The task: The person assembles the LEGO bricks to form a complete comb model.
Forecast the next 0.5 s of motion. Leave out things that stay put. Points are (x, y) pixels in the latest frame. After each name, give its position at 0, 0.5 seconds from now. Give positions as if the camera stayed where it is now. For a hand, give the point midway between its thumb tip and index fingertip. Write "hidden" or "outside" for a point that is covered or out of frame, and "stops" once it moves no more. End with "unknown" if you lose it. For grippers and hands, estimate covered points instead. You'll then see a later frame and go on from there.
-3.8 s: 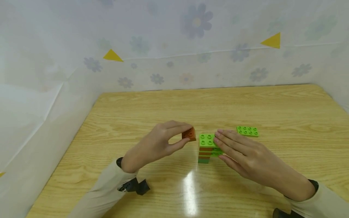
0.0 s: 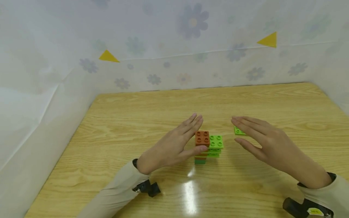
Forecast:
right hand: (236, 131) (244, 128)

